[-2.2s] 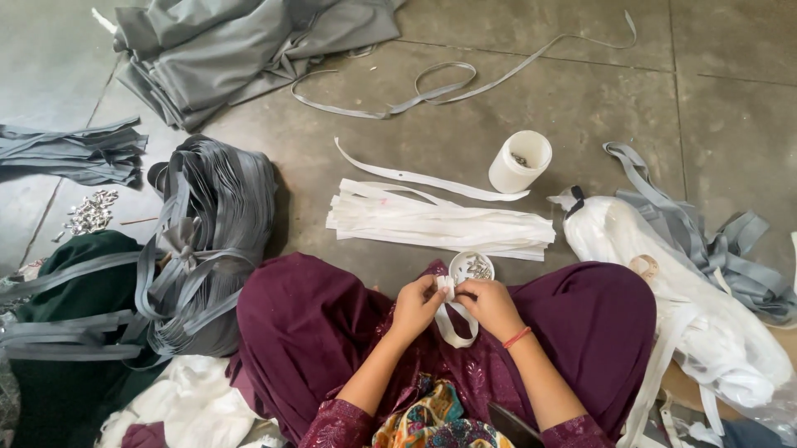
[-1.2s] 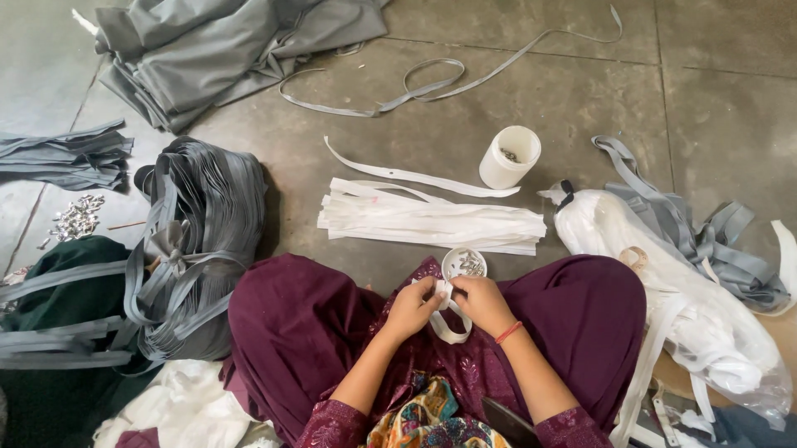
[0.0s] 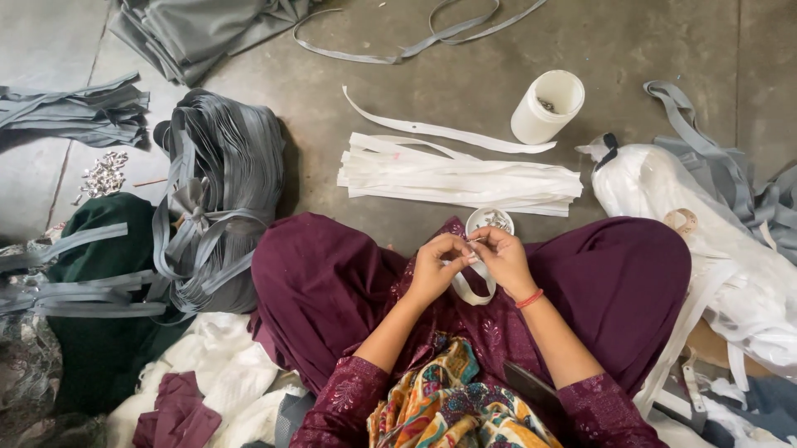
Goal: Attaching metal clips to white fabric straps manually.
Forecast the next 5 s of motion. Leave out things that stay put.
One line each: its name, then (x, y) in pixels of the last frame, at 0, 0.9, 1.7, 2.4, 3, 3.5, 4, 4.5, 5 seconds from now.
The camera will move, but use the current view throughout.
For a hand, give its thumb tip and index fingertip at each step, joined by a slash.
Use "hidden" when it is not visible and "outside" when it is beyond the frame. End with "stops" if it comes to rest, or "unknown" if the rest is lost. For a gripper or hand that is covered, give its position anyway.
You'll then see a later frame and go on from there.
left hand: (471, 259)/(466, 256) (467, 251)/(467, 250) (467, 249)/(465, 243) (460, 244)/(462, 234) stops

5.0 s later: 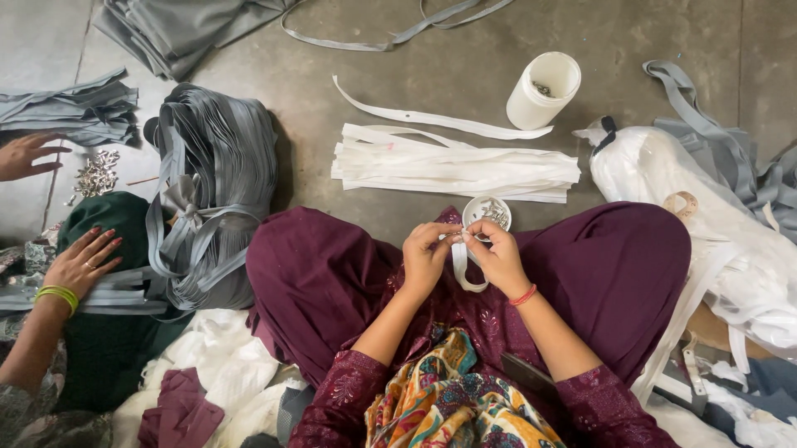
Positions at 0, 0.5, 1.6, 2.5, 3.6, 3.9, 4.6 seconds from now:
white fabric strap: (462, 273) (460, 273) (461, 273) (457, 269) (466, 243) (472, 154) (439, 108)
small metal clip: (463, 231) (461, 235) (457, 238) hidden (457, 237) (440, 147) (403, 93)
left hand: (456, 237)/(457, 228) (458, 238)/(460, 228) (459, 240)/(457, 233) (453, 244)/(455, 239) (335, 200)/(337, 207) (324, 129)/(325, 131) (415, 169)/(398, 139)
right hand: (465, 236)/(467, 238) (465, 238)/(463, 238) (465, 238)/(464, 239) (468, 241)/(479, 246) (531, 261)/(540, 258) (592, 167)/(592, 157) (526, 121)/(523, 99)

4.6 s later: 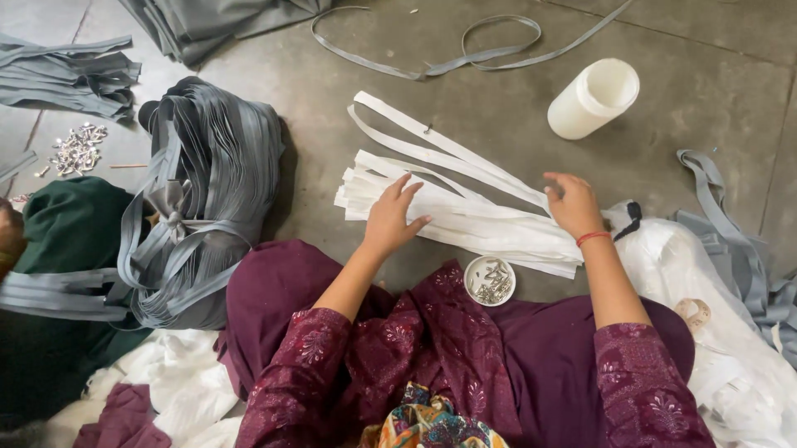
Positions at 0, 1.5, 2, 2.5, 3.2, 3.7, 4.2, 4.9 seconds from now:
white fabric strap: hidden (446, 223) (451, 279) (441, 297) (488, 308) (495, 290) (475, 316) (497, 303)
left hand: (429, 217)/(418, 183) (448, 249)/(451, 234) (385, 257)/(391, 243) (392, 251)/(398, 240) (478, 317)/(472, 309) (474, 309)/(476, 301) (467, 300)/(470, 296) (430, 269)/(434, 267)
right hand: (548, 192)/(549, 170) (467, 270)/(471, 253) (512, 305)/(510, 301) (484, 311)/(480, 308) (497, 288)/(487, 279) (482, 294)/(488, 293) (475, 303)/(478, 301) (459, 309)/(462, 302)

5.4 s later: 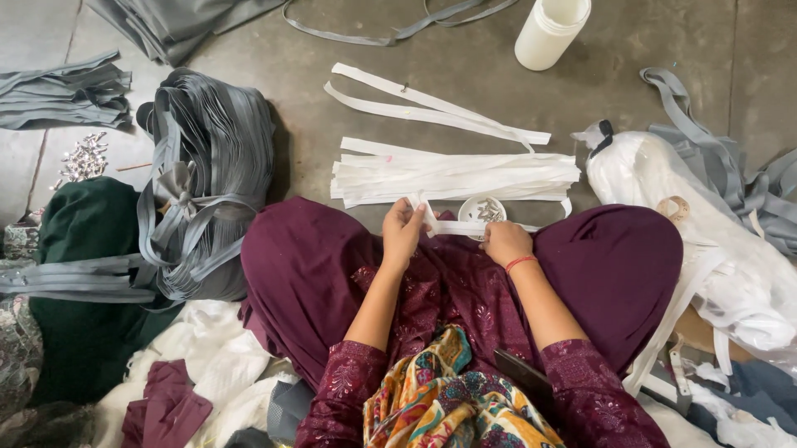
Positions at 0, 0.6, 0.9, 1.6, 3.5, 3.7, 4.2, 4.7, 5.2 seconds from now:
white fabric strap: (471, 229) (478, 223) (460, 224) (482, 231) (497, 244) (504, 247) (471, 252) stops
left hand: (422, 205)/(426, 203) (434, 210)/(441, 205) (385, 200)/(387, 196) (411, 207)/(413, 206) (442, 222)/(441, 223) (457, 230)/(458, 226) (465, 244)/(468, 237) stops
right hand: (480, 247)/(489, 242) (443, 254)/(446, 231) (482, 233)/(490, 247) (497, 225)/(505, 220) outside (474, 292)/(469, 288) (478, 240)/(475, 231) (478, 237)/(476, 229) (477, 242)/(476, 238)

